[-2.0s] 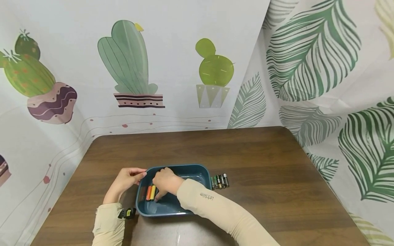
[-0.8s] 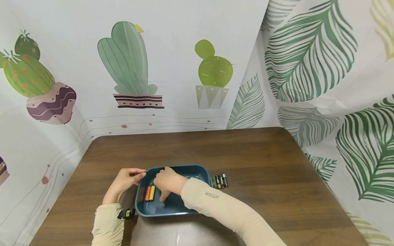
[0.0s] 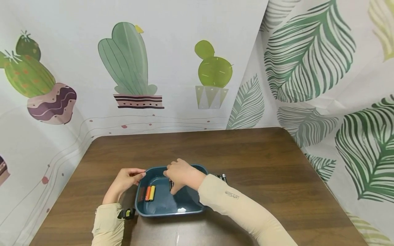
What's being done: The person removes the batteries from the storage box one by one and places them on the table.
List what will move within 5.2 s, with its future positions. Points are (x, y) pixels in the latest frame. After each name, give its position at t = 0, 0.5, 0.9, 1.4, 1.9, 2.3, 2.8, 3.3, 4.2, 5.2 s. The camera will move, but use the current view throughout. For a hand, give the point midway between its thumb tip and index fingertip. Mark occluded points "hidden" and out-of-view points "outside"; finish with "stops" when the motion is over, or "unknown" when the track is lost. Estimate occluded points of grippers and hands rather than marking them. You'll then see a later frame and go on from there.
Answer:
black battery with copper end: (171, 184) (180, 180) (190, 175) (200, 170) (209, 169) (214, 169) (222, 174) (228, 178) stops
right hand: (169, 186) (182, 182) (192, 179) (202, 174) (211, 173) (217, 174) (224, 176) (230, 179) (231, 182) (219, 169)

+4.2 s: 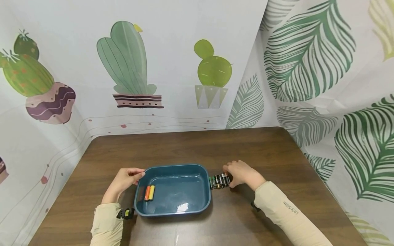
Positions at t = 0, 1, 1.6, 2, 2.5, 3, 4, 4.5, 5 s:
right hand: (230, 182) (219, 168) (199, 165) (185, 165) (168, 170) (158, 181) (151, 195) stops

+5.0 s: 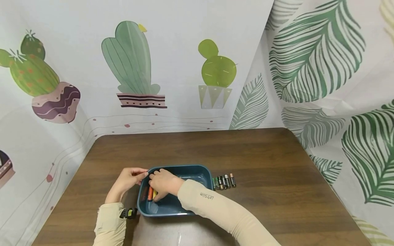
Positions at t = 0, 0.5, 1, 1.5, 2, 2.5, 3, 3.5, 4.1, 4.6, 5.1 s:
yellow battery: (155, 194) (158, 194) (160, 191) (164, 186) (168, 182) (176, 178) (189, 171) (204, 168) (219, 167) (232, 171) (237, 177)
right hand: (153, 195) (156, 195) (158, 192) (162, 187) (166, 183) (177, 180) (189, 174) (205, 171) (222, 170) (235, 175) (239, 179)

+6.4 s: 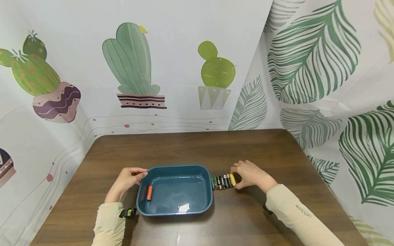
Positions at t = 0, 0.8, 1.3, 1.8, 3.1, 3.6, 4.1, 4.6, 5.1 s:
right hand: (234, 182) (230, 172) (207, 161) (180, 162) (148, 191) (150, 194) (149, 195) (151, 195) (156, 194)

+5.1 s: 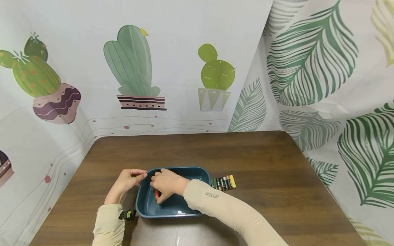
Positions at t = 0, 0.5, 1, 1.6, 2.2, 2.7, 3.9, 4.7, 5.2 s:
orange battery: (157, 194) (163, 192) (167, 186) (183, 179) (199, 175) (214, 172) (237, 179) stops
right hand: (156, 195) (161, 193) (167, 187) (184, 180) (202, 177) (216, 175) (239, 179) stops

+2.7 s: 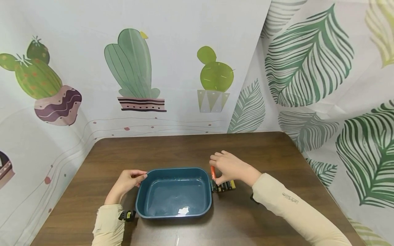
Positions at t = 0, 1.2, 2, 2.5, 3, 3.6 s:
orange battery: (213, 173) (236, 179) stops
right hand: (216, 176) (238, 180) stops

